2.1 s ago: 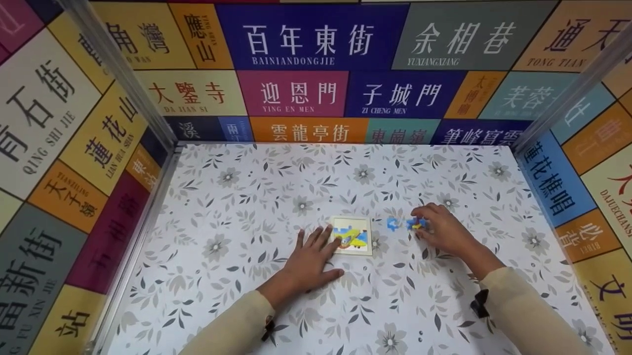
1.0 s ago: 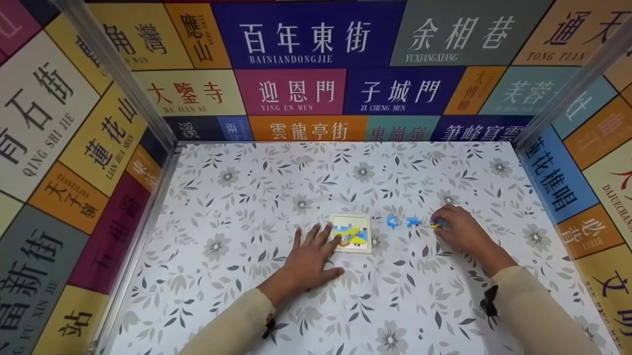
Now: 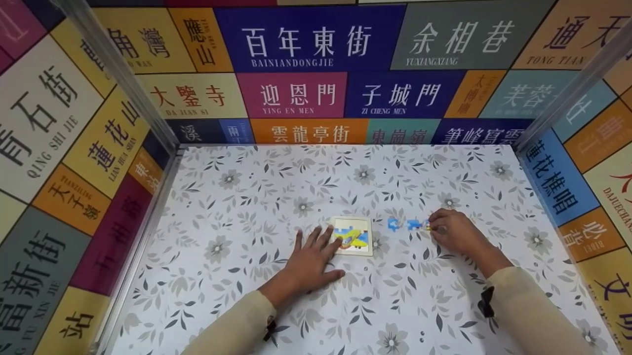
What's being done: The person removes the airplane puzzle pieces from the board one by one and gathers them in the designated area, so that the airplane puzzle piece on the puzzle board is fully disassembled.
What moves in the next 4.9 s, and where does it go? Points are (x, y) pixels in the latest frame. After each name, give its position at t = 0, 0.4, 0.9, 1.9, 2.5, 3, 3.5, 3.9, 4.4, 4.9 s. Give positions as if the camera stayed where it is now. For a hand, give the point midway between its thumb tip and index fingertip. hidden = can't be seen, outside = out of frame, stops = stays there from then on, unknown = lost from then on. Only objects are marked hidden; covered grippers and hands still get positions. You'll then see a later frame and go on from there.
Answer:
right hand: (435, 228) (436, 226) (437, 225) (428, 221) (403, 220) (385, 225) (367, 231) (356, 232) (350, 229) (350, 228)

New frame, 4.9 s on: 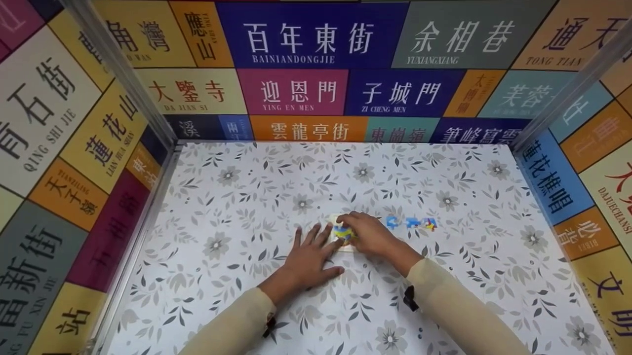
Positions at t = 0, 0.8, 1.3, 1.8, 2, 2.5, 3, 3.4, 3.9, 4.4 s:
blue puzzle piece with yellow stripe: (341, 231) (341, 231) (341, 231) (341, 231) (341, 231) (340, 231) (340, 230) (346, 229) (368, 231) (387, 236)
right hand: (349, 225) (350, 227) (352, 228) (350, 230) (348, 228) (347, 227) (348, 226) (352, 224) (375, 227) (394, 232)

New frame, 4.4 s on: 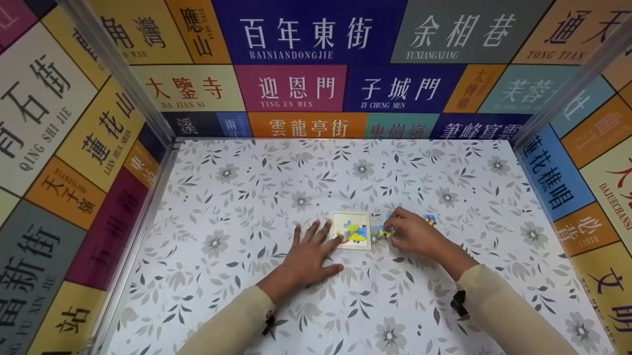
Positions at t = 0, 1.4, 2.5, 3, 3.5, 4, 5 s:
right hand: (394, 229) (402, 238) (402, 237) (396, 235) (380, 229) (364, 225) (353, 221)

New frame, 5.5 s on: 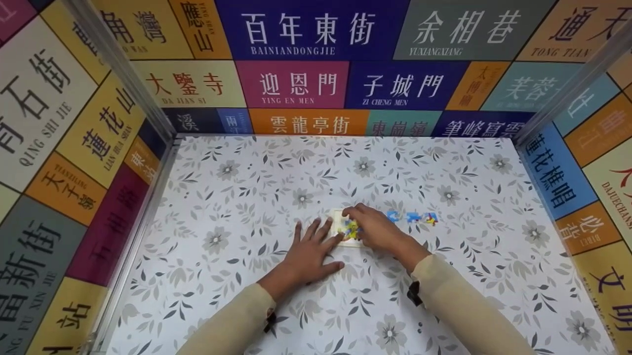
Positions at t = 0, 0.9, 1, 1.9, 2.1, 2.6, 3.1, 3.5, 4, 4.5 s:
mostly yellow puzzle piece: (352, 226) (350, 226) (349, 226) (351, 225) (356, 225) (376, 228) (395, 230) (411, 232) stops
right hand: (355, 219) (353, 219) (353, 220) (355, 219) (359, 220) (380, 224) (396, 230) (414, 238) (423, 238) (420, 236)

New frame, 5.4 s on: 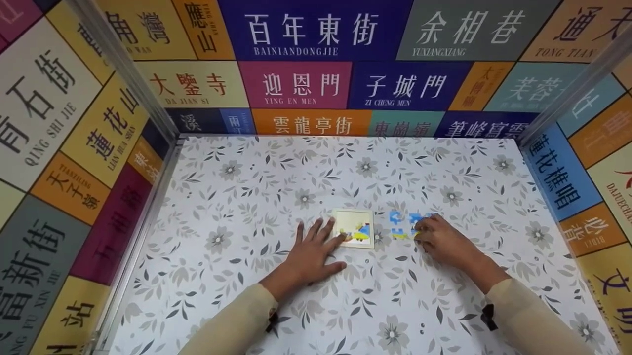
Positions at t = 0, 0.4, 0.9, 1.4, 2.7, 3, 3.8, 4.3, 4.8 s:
blue puzzle piece with yellow edge: (365, 229) (365, 229) (365, 229) (365, 229) (364, 229) (365, 229) (364, 229) (368, 229) (381, 231)
right hand: (423, 235) (419, 235) (401, 228) (382, 225) (364, 225) (364, 225) (366, 223) (370, 223) (383, 226)

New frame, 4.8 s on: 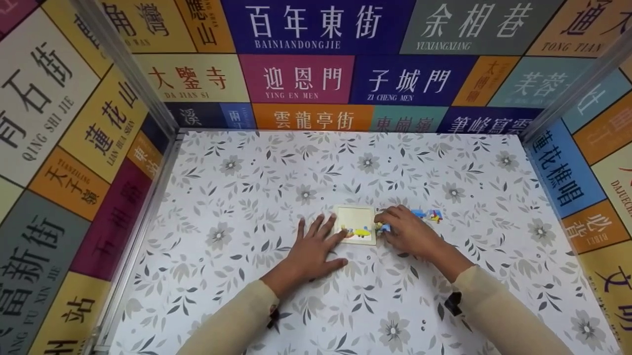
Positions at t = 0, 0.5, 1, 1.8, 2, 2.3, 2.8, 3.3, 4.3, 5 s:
blue puzzle piece with yellow edge: (383, 228) (403, 230) (421, 231) (438, 233) (439, 233) (439, 232) (440, 232) (440, 232) (440, 232) hidden
right hand: (385, 223) (404, 226) (421, 226) (443, 233) (444, 233) (444, 233) (444, 233) (444, 233) (446, 234) (430, 226)

